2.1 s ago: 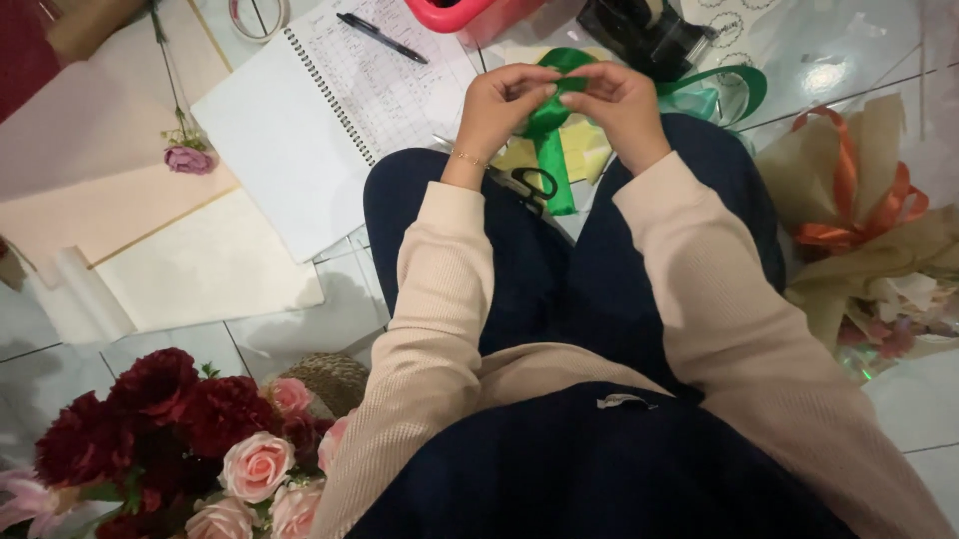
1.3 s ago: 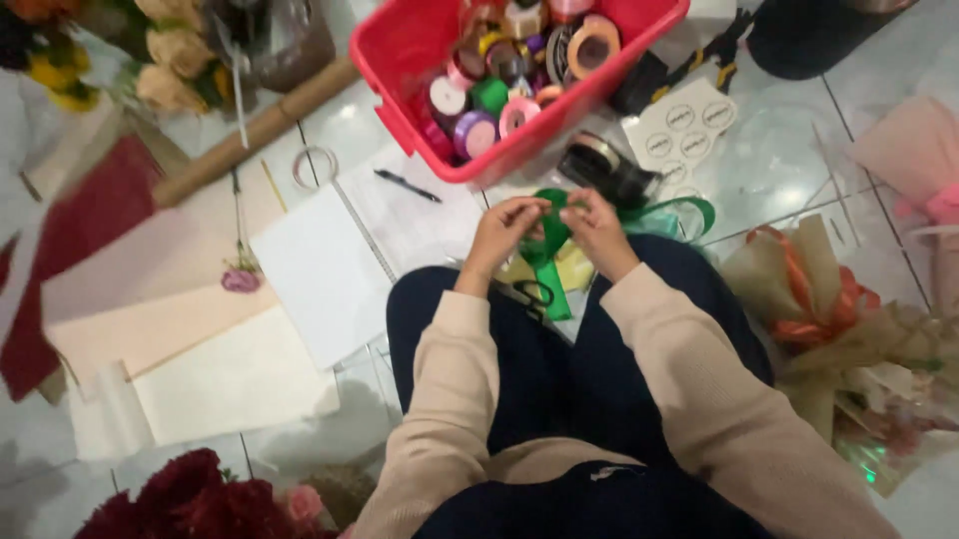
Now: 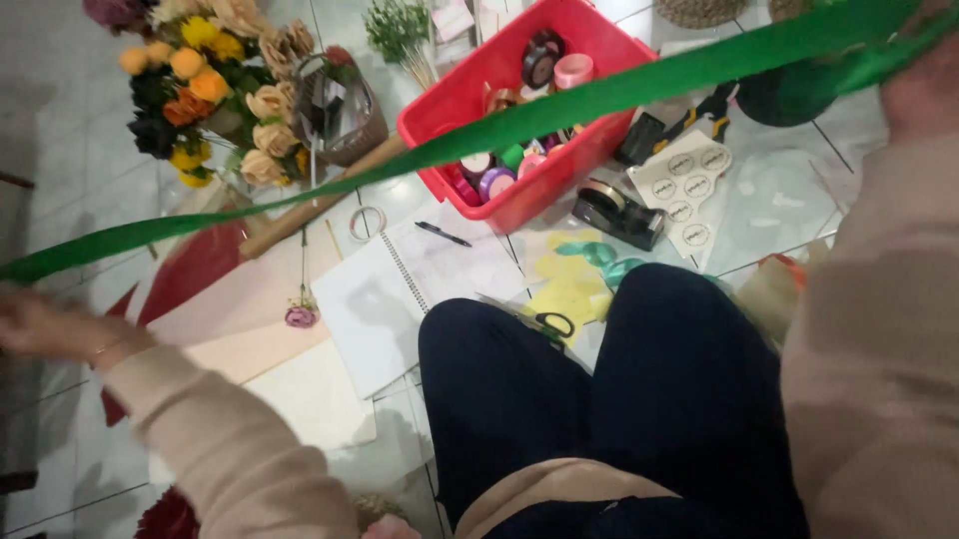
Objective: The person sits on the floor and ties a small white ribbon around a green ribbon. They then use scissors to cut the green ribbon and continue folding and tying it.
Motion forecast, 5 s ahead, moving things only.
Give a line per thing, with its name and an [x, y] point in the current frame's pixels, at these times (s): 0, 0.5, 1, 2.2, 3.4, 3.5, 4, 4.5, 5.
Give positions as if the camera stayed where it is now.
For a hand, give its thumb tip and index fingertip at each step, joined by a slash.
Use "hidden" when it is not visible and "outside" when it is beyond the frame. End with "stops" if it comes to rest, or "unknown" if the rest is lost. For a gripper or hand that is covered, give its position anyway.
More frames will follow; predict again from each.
green satin ribbon: [487, 135] [564, 198] [559, 240] [559, 251] [561, 254] [562, 254] [564, 257] stops
left hand: [64, 284]/[39, 275] [490, 239]/[491, 230] [552, 264]/[545, 255] [556, 246]/[557, 234] [556, 246]/[558, 245] [556, 246]/[557, 242] [561, 255]/[553, 238] [552, 254]/[558, 243] [564, 255]/[563, 242]
right hand: [922, 26]/[936, 30] [615, 208]/[602, 198] [557, 264]/[557, 250] [586, 250]/[564, 233] [586, 247]/[570, 236] [589, 242]/[574, 224] [574, 251]/[570, 236] [581, 252]/[571, 244] [585, 252]/[572, 245]

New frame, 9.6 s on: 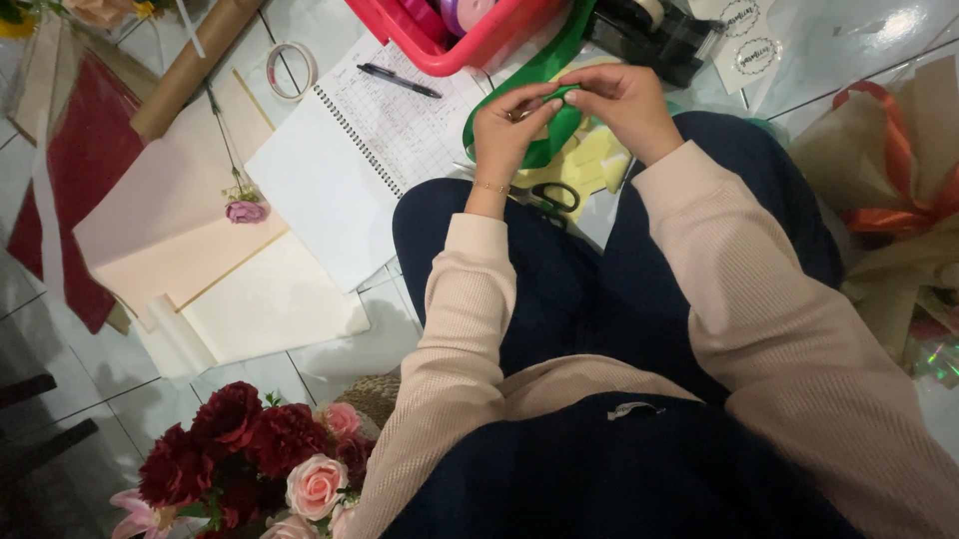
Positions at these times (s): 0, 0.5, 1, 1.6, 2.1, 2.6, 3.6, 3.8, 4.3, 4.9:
green satin ribbon: [562, 111] [558, 105] [559, 106] [559, 107] [558, 103] [556, 74] [556, 77] [557, 76] [560, 89] [562, 91]
left hand: [555, 106]/[550, 85] [550, 100]/[544, 80] [552, 104]/[546, 81] [552, 102]/[546, 81] [550, 99]/[543, 80] [553, 107]/[540, 91] [550, 111]/[539, 95] [553, 118]/[541, 99] [555, 103]/[541, 83] [534, 99]/[537, 90]
right hand: [572, 102]/[564, 81] [585, 86]/[571, 70] [579, 89]/[565, 75] [571, 103]/[561, 82] [569, 102]/[562, 82] [553, 115]/[552, 91] [555, 117]/[552, 94] [554, 115]/[551, 90] [562, 104]/[562, 78] [571, 100]/[560, 80]

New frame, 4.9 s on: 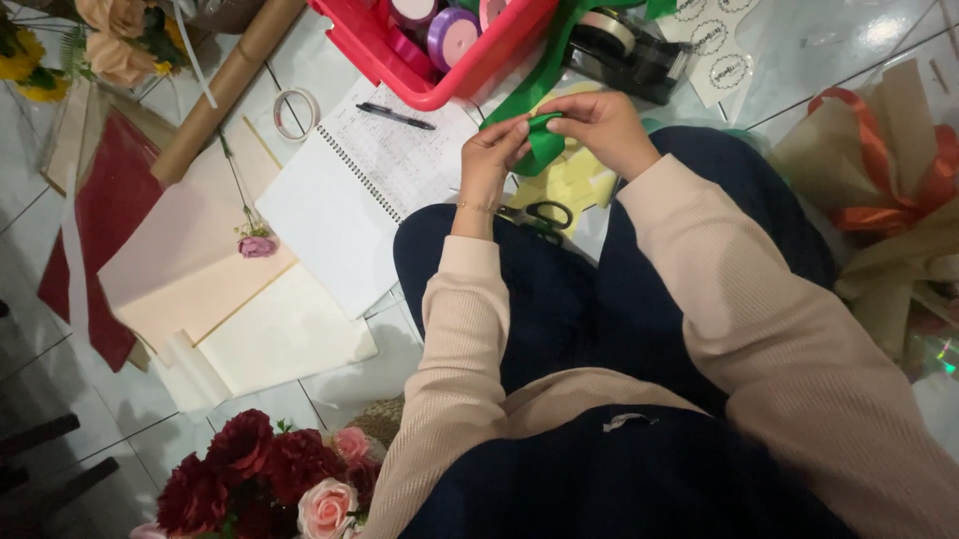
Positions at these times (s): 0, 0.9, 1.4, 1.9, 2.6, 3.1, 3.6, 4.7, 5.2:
green satin ribbon: [545, 120] [544, 114] [546, 114] [545, 113] [543, 98] [549, 96] [552, 98] [560, 96] [559, 99]
left hand: [520, 129]/[523, 120] [536, 137]/[528, 121] stops
right hand: [554, 128]/[542, 110] [553, 138]/[543, 115] [553, 138]/[541, 110] [550, 135]/[542, 116] [549, 140]/[547, 121] [538, 149]/[536, 125] stops

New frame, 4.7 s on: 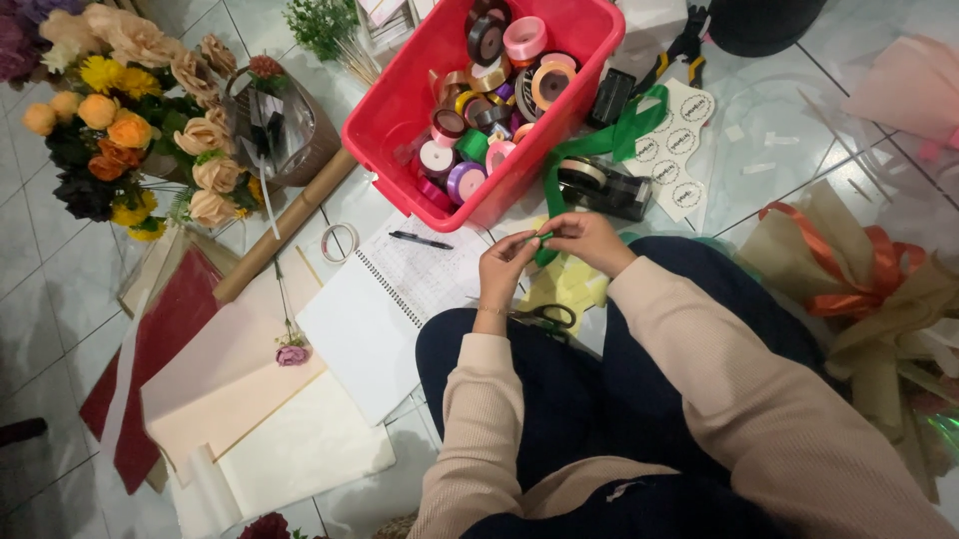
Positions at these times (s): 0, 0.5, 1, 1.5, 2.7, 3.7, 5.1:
green satin ribbon: [554, 204] [554, 206] [549, 232] [548, 234] [547, 234] [551, 224] [536, 251]
left hand: [539, 241]/[530, 228] [539, 240]/[531, 230] [538, 241]/[529, 228] [539, 241]/[531, 227] [543, 245]/[532, 230] [541, 246]/[529, 232] [471, 231]/[459, 228]
right hand: [543, 249]/[539, 227] [541, 247]/[538, 227] [543, 247]/[539, 227] [543, 246]/[540, 223] [543, 245]/[538, 227] [542, 246]/[537, 225] [543, 266]/[526, 254]

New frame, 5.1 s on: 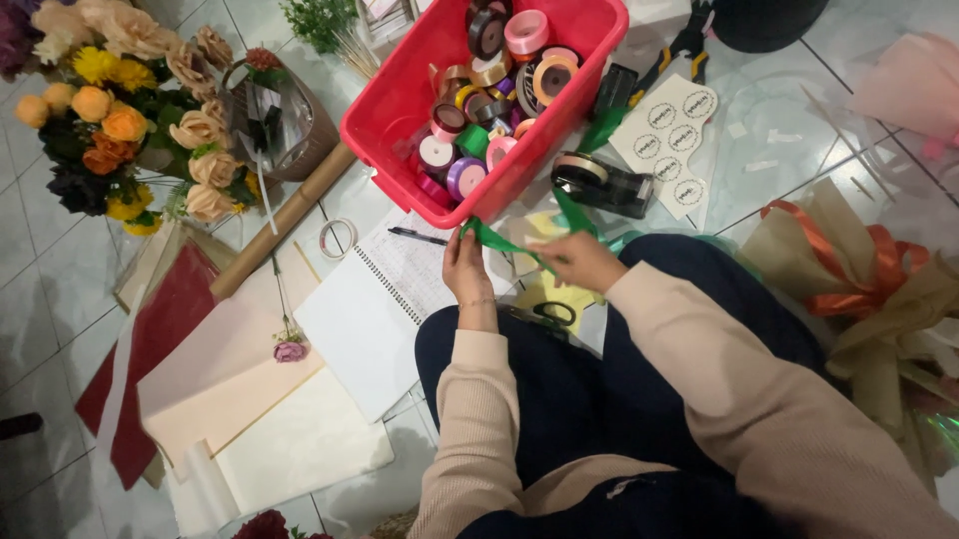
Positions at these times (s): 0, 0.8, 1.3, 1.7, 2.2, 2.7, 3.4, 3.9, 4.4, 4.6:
green satin ribbon: [536, 249] [548, 278] [555, 284] stops
left hand: [471, 230]/[459, 226] [505, 229]/[489, 221] [541, 245]/[528, 229] [538, 241]/[530, 233] [528, 237]/[526, 229] [540, 248]/[531, 229] stops
right hand: [544, 264]/[526, 252] [538, 250]/[546, 242] [540, 246]/[537, 228] [542, 247]/[539, 229] [548, 228]/[544, 219] [554, 228]/[550, 218] [545, 239]/[543, 224] stops

